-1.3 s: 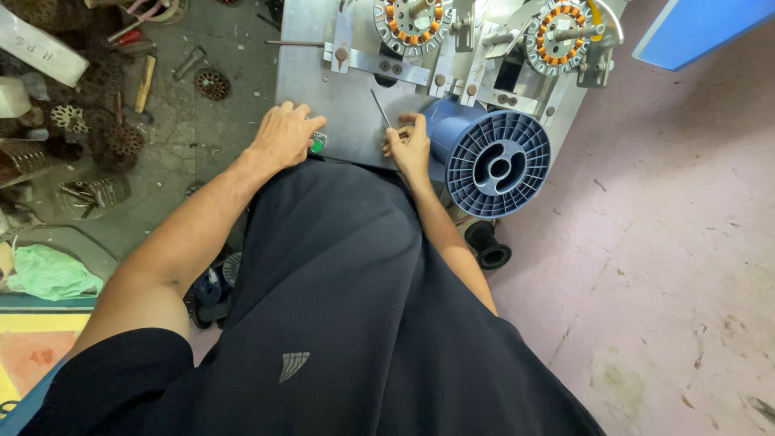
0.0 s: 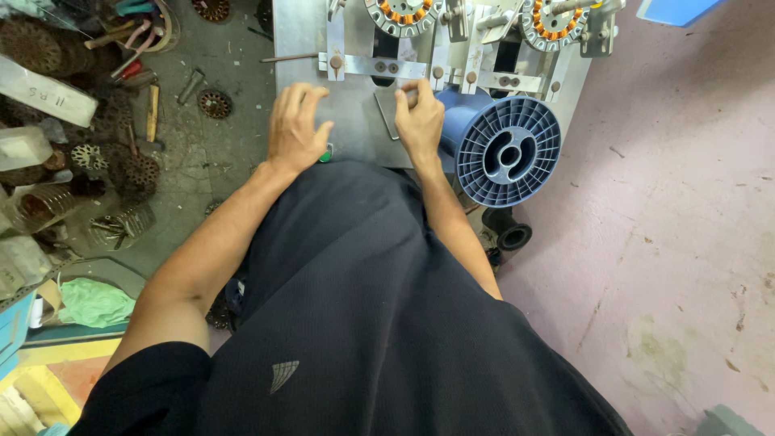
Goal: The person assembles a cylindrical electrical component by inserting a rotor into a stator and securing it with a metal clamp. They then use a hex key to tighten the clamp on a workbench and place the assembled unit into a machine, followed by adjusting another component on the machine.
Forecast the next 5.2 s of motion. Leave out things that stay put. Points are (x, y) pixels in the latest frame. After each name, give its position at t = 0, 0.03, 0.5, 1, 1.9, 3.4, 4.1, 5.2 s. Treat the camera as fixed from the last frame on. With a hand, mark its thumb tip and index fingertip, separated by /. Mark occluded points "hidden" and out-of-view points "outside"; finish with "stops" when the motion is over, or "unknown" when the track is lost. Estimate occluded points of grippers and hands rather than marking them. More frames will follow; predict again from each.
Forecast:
L-shaped metal hex key: (384, 116) (384, 116) (384, 116) (384, 116) (384, 116) (384, 116) (368, 114) (393, 70)
left hand: (330, 125)/(324, 93) (341, 115)/(333, 79) (418, 40)/outside (417, 40)/outside (340, 144)/(316, 125) (336, 164)/(320, 157) (366, 85)/(364, 81) (384, 16)/(385, 18)
right hand: (399, 93)/(406, 92) (399, 81)/(407, 77) (407, 13)/(414, 1) (406, 15)/(404, 0) outside (442, 178)/(437, 169) (368, 128)/(382, 123) (389, 77)/(396, 70)

